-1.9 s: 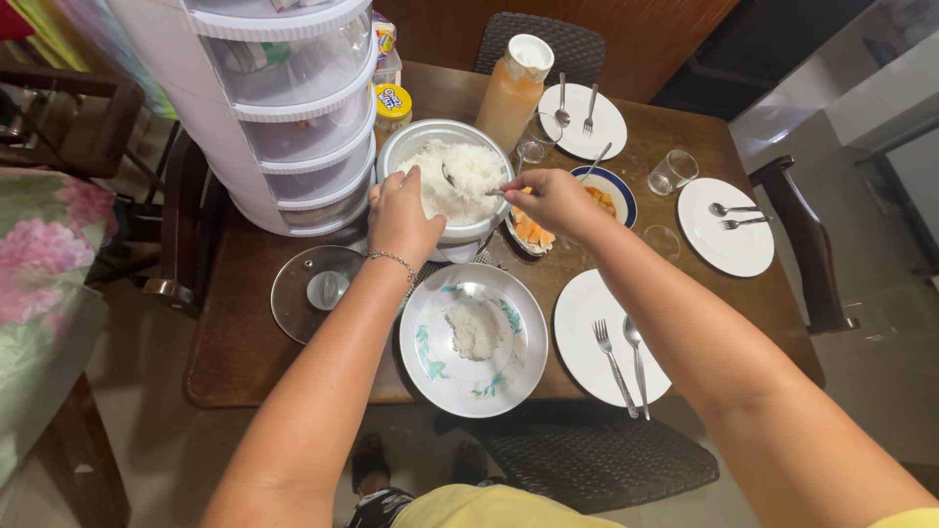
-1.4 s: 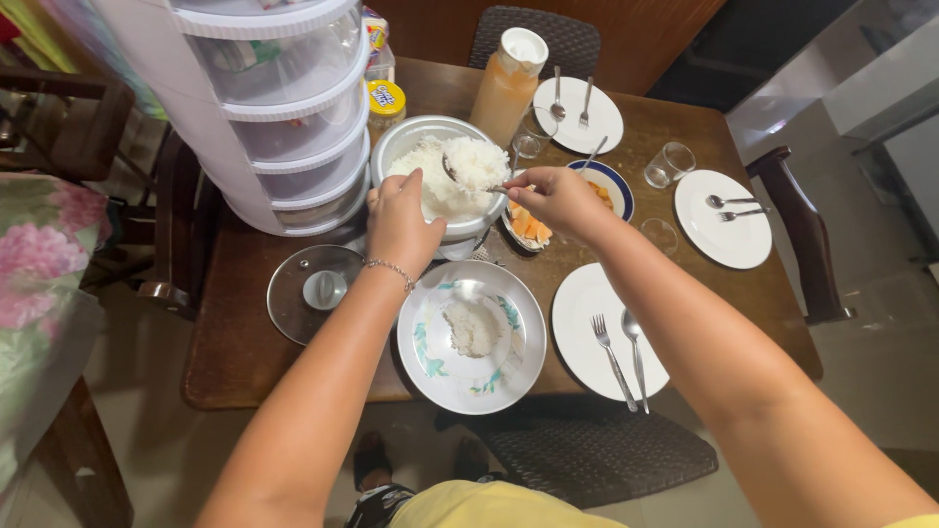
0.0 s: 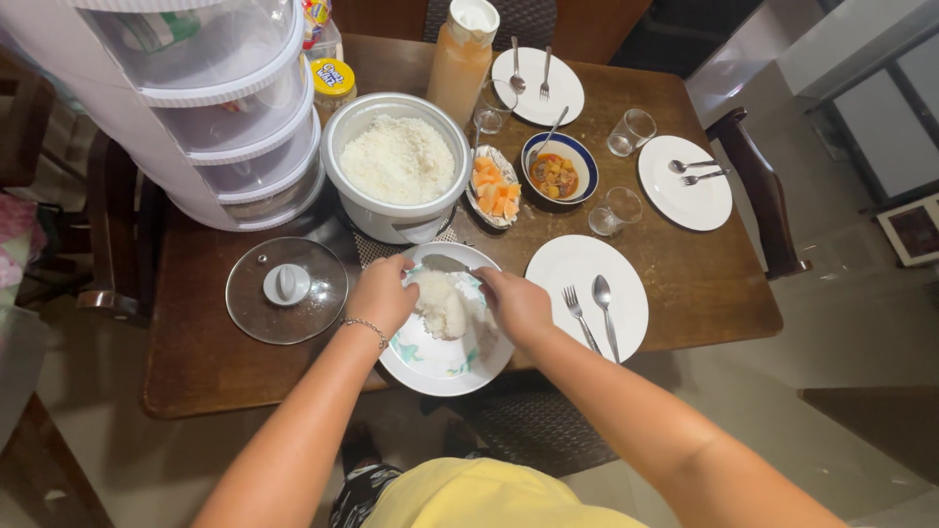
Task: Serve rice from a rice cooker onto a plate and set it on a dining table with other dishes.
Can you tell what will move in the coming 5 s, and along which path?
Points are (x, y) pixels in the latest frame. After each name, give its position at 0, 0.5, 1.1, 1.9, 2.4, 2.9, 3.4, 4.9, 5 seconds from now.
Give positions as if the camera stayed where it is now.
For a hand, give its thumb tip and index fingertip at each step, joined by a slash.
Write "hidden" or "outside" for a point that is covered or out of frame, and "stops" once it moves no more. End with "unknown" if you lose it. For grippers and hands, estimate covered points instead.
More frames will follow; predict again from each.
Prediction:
metal serving spoon: (455, 267) (491, 207) (441, 128) (433, 139) (430, 146) (424, 155) (444, 171) (482, 219) (476, 239)
left hand: (413, 289)/(409, 266) (413, 218)/(407, 205) (401, 192)/(374, 148) (407, 201)/(364, 147) (413, 208)/(359, 138) (416, 212)/(359, 140) (414, 213)/(358, 143) (407, 229)/(380, 175) (409, 242)/(394, 202)
right hand: (485, 288)/(479, 275) (534, 228)/(524, 224) (475, 158)/(476, 157) (470, 196)/(450, 152) (471, 205)/(461, 185) (463, 193)/(465, 190) (464, 178)/(452, 178) (498, 230)/(482, 215) (497, 255)/(482, 239)

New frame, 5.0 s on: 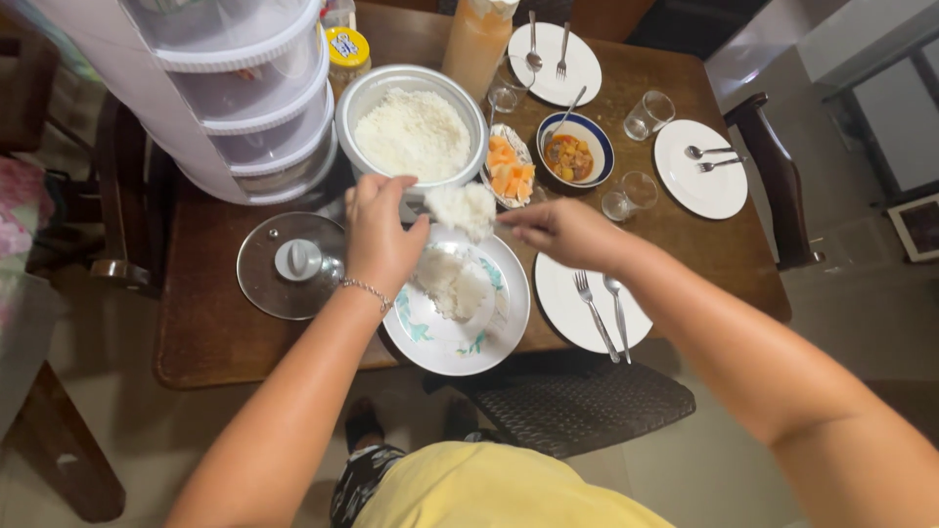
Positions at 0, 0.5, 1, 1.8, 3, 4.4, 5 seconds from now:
metal serving spoon: (493, 220) (461, 299) (434, 289) (459, 251) (416, 80) (393, 81) (395, 85)
left hand: (425, 221)/(411, 179) (403, 288)/(402, 261) (397, 295)/(396, 269) (404, 257)/(401, 236) (397, 177)/(329, 138) (357, 152)/(333, 115) (357, 149)/(335, 111)
right hand: (514, 236)/(499, 220) (477, 313)/(461, 301) (482, 309)/(455, 291) (517, 260)/(500, 250) (461, 84)/(439, 70) (462, 76)/(410, 65) (436, 78)/(411, 76)

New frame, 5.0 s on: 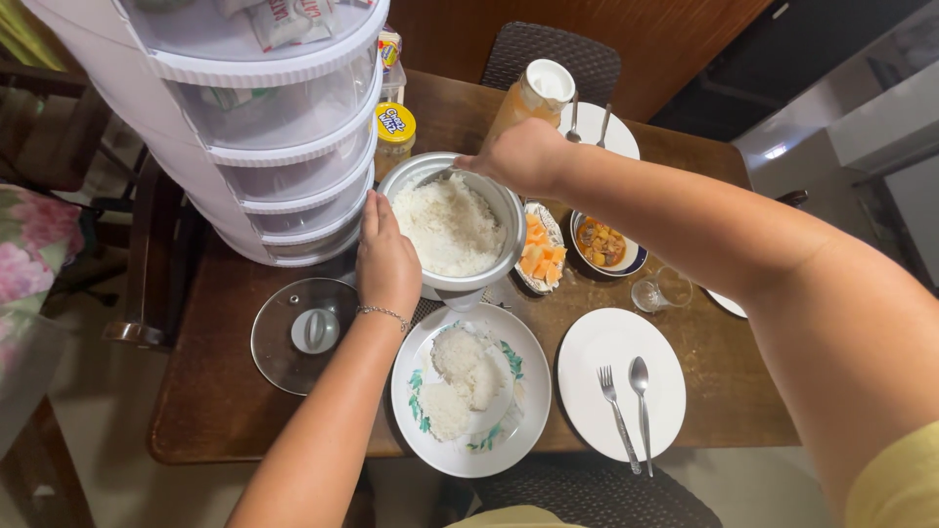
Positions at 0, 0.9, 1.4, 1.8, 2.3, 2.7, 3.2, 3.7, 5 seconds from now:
metal serving spoon: (442, 173) (467, 200) (474, 221) (489, 249) (549, 301) (548, 359) (516, 348) (540, 337) (467, 191)
left hand: (395, 233)/(379, 194) (402, 234)/(380, 196) (402, 232)/(382, 196) (399, 234)/(384, 197) (491, 286)/(497, 240) (509, 350)/(518, 317) (486, 360)/(494, 330) (507, 343)/(518, 313) (431, 268)/(390, 218)
right hand: (484, 171)/(458, 165) (485, 210)/(467, 198) (493, 231)/(479, 219) (504, 251)/(488, 250) (564, 302)/(544, 301) (554, 372)/(542, 360) (531, 400)/(532, 358) (565, 376)/(556, 357) (536, 224)/(491, 181)

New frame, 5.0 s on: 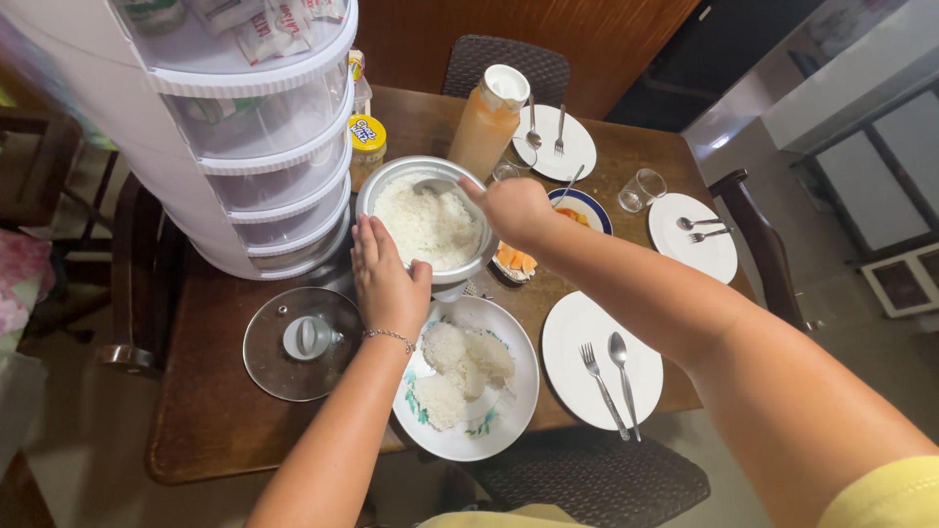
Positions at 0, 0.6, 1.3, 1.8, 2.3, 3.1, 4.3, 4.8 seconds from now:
metal serving spoon: (442, 188) (446, 202) (444, 228) (449, 241) (458, 243) (517, 332) (459, 353) (497, 248)
left hand: (416, 261)/(372, 217) (419, 258)/(371, 216) (420, 258)/(372, 214) (419, 256)/(373, 214) (425, 250)/(375, 211) (466, 325)/(460, 284) (453, 402)/(452, 383) (458, 334)/(456, 322)
right hand: (509, 212)/(463, 177) (480, 221)/(465, 207) (463, 239)/(455, 231) (464, 251)/(455, 240) (479, 249)/(473, 241) (528, 345)/(517, 330) (513, 359)/(479, 347) (547, 270)/(529, 257)

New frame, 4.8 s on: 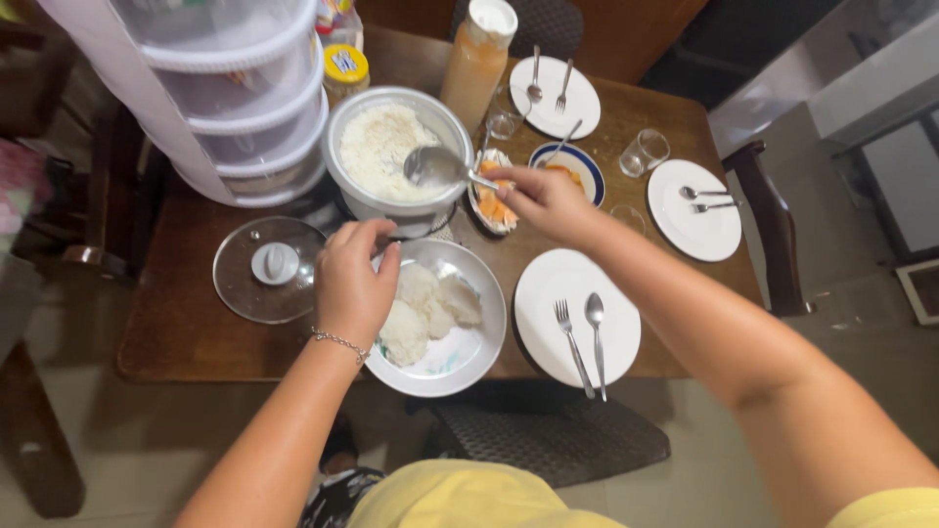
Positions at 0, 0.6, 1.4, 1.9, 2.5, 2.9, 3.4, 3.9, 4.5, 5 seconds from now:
metal serving spoon: (448, 170) (429, 143) (445, 146) (453, 148) (449, 153) (448, 156) (443, 158) (426, 176) (472, 239) (459, 308)
left hand: (395, 248)/(393, 236) (389, 217)/(390, 213) (399, 204)/(388, 167) (406, 205)/(389, 168) (406, 204)/(392, 165) (407, 204)/(392, 164) (407, 204)/(389, 163) (406, 203)/(380, 149) (416, 232)/(415, 190) (411, 304)/(411, 272)
right hand: (496, 196)/(482, 184) (475, 129)/(476, 132) (466, 162)/(461, 138) (476, 173)/(465, 133) (472, 172)/(461, 145) (470, 168)/(469, 168) (464, 169)/(453, 155) (443, 188)/(438, 179) (492, 255)/(479, 239) (480, 326)/(465, 309)

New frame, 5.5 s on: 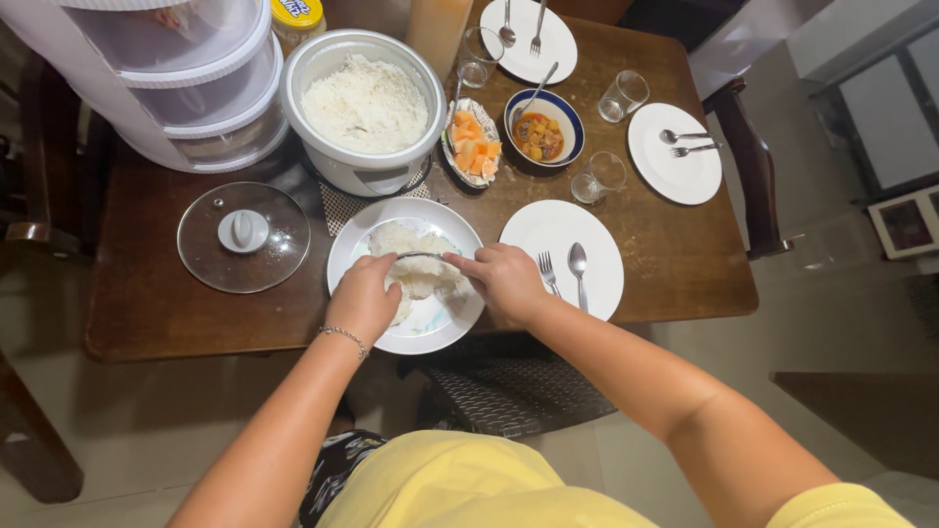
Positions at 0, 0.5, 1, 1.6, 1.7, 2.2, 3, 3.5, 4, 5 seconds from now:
metal serving spoon: (423, 255) (437, 267) (439, 280) (455, 240) (455, 244) (435, 246) (389, 241) (388, 218) (377, 231) (416, 279)
left hand: (396, 285)/(393, 254) (407, 307)/(407, 272) (392, 283)/(390, 281) (369, 284)/(370, 275) (372, 282)/(372, 270) (394, 269)/(396, 247) (365, 257)/(366, 238) (365, 250)/(364, 229) (356, 258)/(359, 240) (377, 288)/(381, 279)
right hand: (472, 278)/(444, 258) (486, 287)/(457, 266) (497, 292)/(465, 279) (501, 252)/(479, 238) (499, 256)/(479, 243) (479, 257)/(459, 244) (431, 254)/(410, 241) (426, 231)/(408, 220) (422, 241)/(401, 230) (459, 279)/(433, 273)

